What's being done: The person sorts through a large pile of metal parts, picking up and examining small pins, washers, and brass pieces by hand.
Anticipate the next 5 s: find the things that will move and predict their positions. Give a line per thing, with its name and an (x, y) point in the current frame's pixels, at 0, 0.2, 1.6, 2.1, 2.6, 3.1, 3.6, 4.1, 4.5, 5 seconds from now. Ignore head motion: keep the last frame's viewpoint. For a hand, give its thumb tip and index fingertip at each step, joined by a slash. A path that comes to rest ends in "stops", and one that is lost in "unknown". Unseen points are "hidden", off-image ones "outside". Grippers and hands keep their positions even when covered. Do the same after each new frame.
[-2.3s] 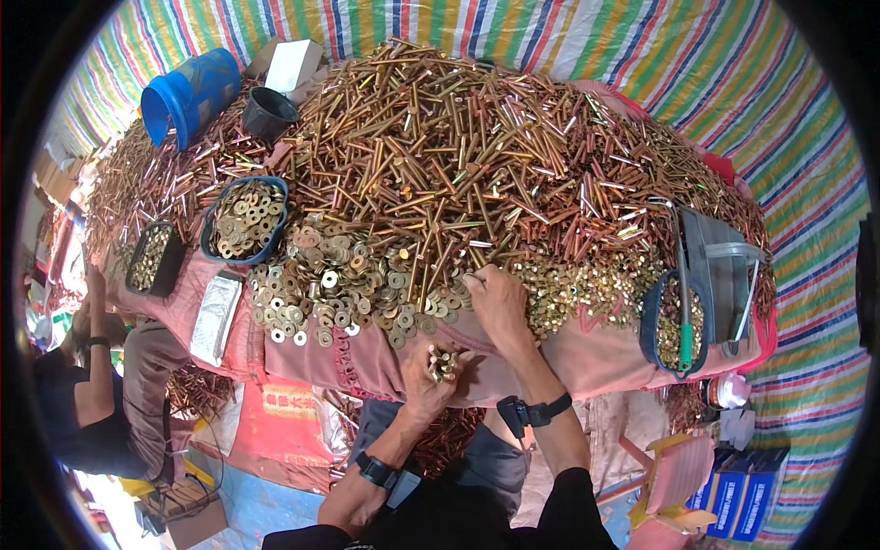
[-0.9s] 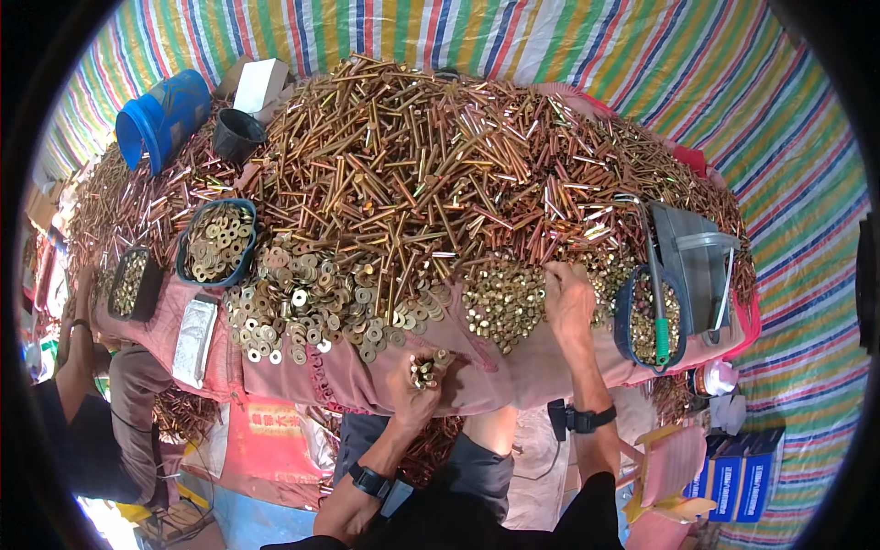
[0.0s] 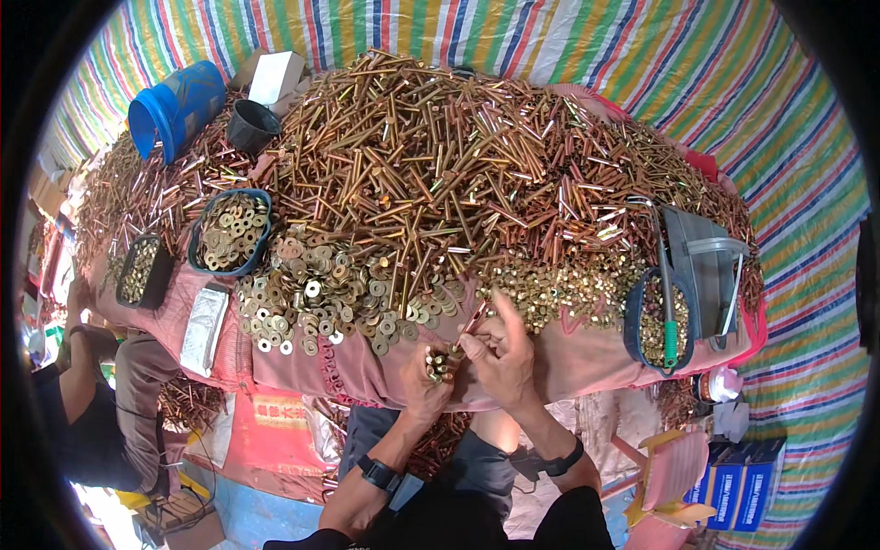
copper-colored anchor sleeve: (476, 319) (470, 333) (454, 351) (455, 350) hidden hidden hidden hidden (486, 363) hidden
right hand: (466, 336)/(495, 290) (461, 345)/(485, 306) (493, 319)/(497, 303) (469, 344)/(465, 325) (466, 349)/(465, 333) (463, 352)/(468, 339) (452, 354)/(468, 340) (456, 358)/(469, 341) (492, 348)/(495, 343) (522, 351)/(547, 316)

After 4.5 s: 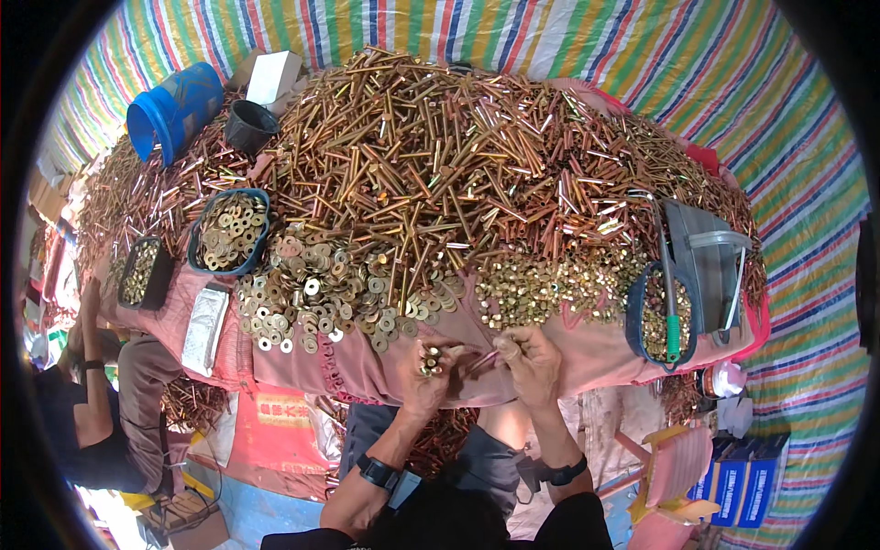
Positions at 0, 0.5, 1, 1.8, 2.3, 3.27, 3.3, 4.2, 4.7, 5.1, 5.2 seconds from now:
bundle of brass-colored bolts: (430, 362) (427, 357) (425, 358) (429, 357) (432, 360) (435, 365) (435, 364) (441, 371) stops
left hand: (453, 352)/(449, 345) (452, 343)/(441, 338) (444, 347)/(435, 331) (453, 343)/(437, 336) (455, 342)/(438, 327) (457, 351)/(441, 333) (456, 350)/(440, 332) (458, 354)/(449, 338) stops
right hand: (492, 344)/(495, 339) (523, 347)/(548, 311) (484, 302)/(496, 262) (477, 282)/(505, 242) (480, 331)/(494, 304) (475, 283)/(481, 286) (477, 278)/(481, 280) (501, 255)/(472, 239) (505, 250)/(490, 245) (501, 260)/(481, 246) (502, 263)/(481, 249)

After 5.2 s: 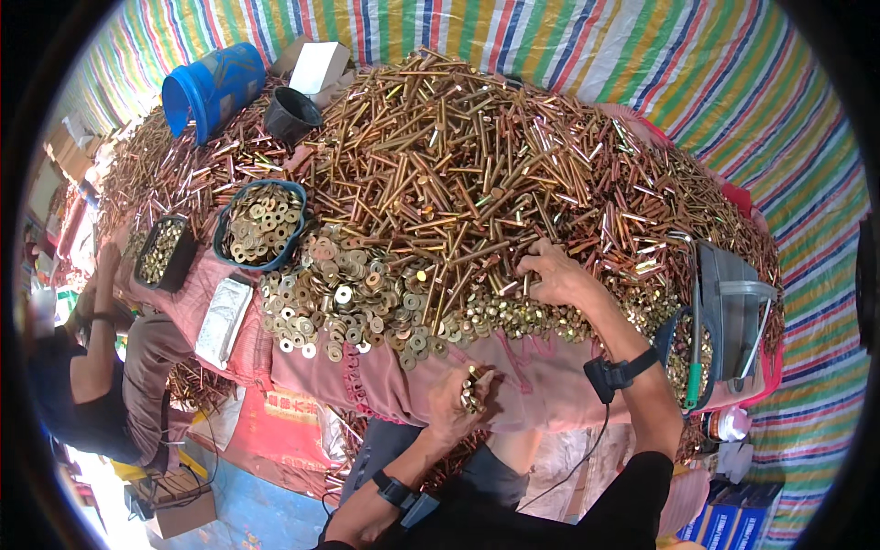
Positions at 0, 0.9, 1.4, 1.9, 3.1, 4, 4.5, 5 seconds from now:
bundle of brass-colored bolts: (472, 392) (472, 392) (470, 392) (476, 391) (450, 371) (486, 401) (493, 408) (468, 401)
few long brass-colored bolts: hidden hidden (575, 244) hidden (476, 351) hidden hidden hidden
left hand: (489, 380)/(481, 366) (490, 381)/(481, 369) (489, 379)/(481, 374) (492, 383)/(484, 374) (481, 377)/(472, 352) (497, 412)/(496, 382) (511, 418)/(499, 390) (479, 403)/(475, 380)
right hand: (538, 290)/(518, 273) (542, 290)/(523, 285) (561, 266)/(568, 273) (526, 282)/(541, 281) (491, 378)/(487, 338) (473, 342)/(468, 311) (370, 348)/(345, 308) (372, 333)/(359, 309)

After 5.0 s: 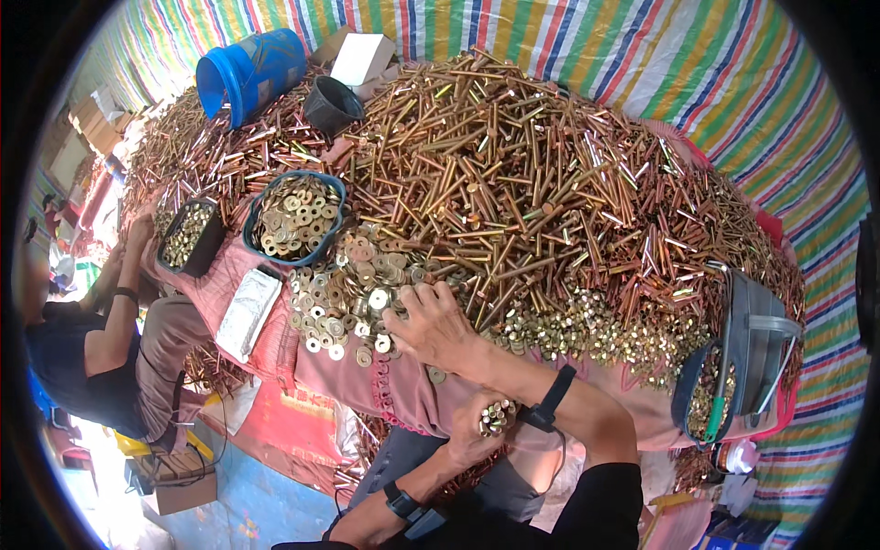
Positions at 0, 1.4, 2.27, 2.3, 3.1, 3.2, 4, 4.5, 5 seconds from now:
bundle of brass-colored bolts: (495, 417) (488, 387) (499, 382) stops
handful of flat washers: (400, 311) (610, 383) stops
left hand: (506, 418)/(505, 396) (512, 387)/(506, 376) (525, 389)/(521, 377) stops
right hand: (404, 338)/(393, 313) (598, 352)/(604, 341) (573, 381)/(575, 369) (574, 379)/(576, 368) (601, 350)/(601, 349) (626, 323)/(630, 323) (635, 330)/(621, 306) (630, 318)/(624, 295) (590, 361)/(593, 349)

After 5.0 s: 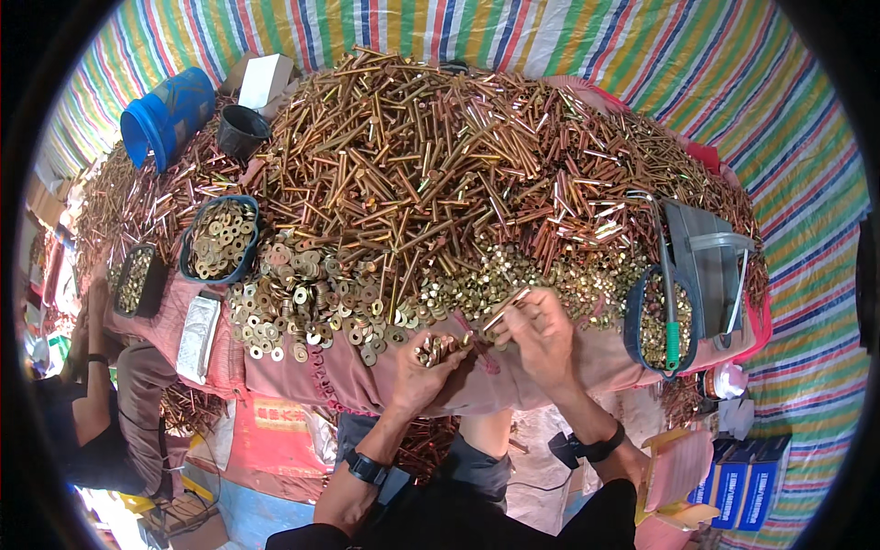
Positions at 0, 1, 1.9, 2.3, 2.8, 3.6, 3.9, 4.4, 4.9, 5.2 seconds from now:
copper-colored anchor sleeve: (505, 311) hidden (461, 343) (464, 345) (465, 346) (462, 349) hidden hidden hidden hidden
left hand: (461, 355)/(454, 343) (459, 357)/(450, 345) (463, 356)/(457, 347) (465, 355)/(457, 348) (464, 357)/(451, 353) (465, 357)/(456, 351) (455, 358)/(450, 348) (457, 359)/(448, 342) (453, 369)/(456, 350) (453, 373)/(455, 354)
right hand: (508, 310)/(512, 299) (462, 349)/(460, 329) (510, 327)/(504, 313) (477, 343)/(473, 323) (465, 353)/(474, 342) (473, 343)/(487, 334) (472, 368)/(474, 368) (506, 318)/(514, 304) (504, 323)/(506, 323) (464, 338)/(467, 338)

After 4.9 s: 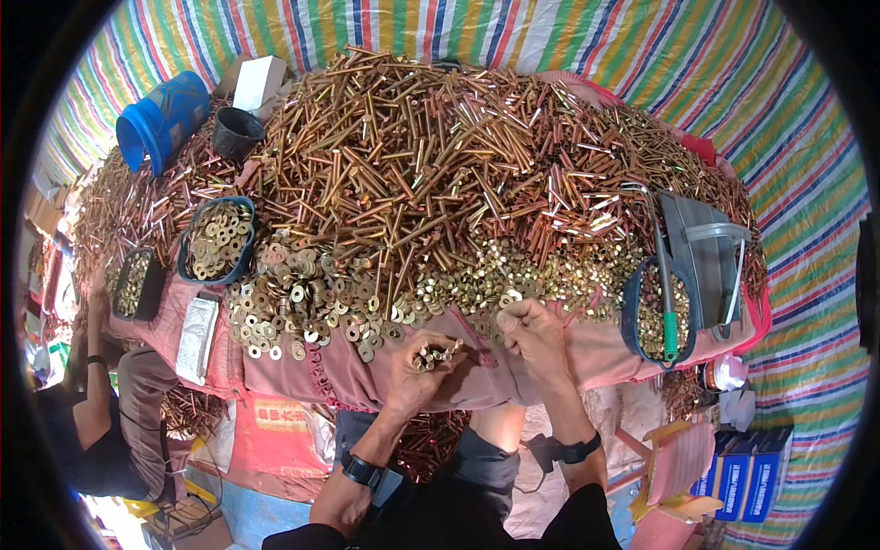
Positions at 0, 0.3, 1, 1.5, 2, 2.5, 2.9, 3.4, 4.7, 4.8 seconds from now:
copper-colored anchor sleeve: hidden hidden hidden (519, 316) (460, 346) stops
right hand: (500, 316)/(503, 316) (460, 332)/(464, 332) (530, 228)/(545, 240) (533, 302)/(531, 303) (463, 324)/(468, 310) (448, 359)/(445, 320) (476, 300)/(478, 287) (473, 300)/(477, 290) (469, 343)/(463, 329) (467, 344)/(462, 333)

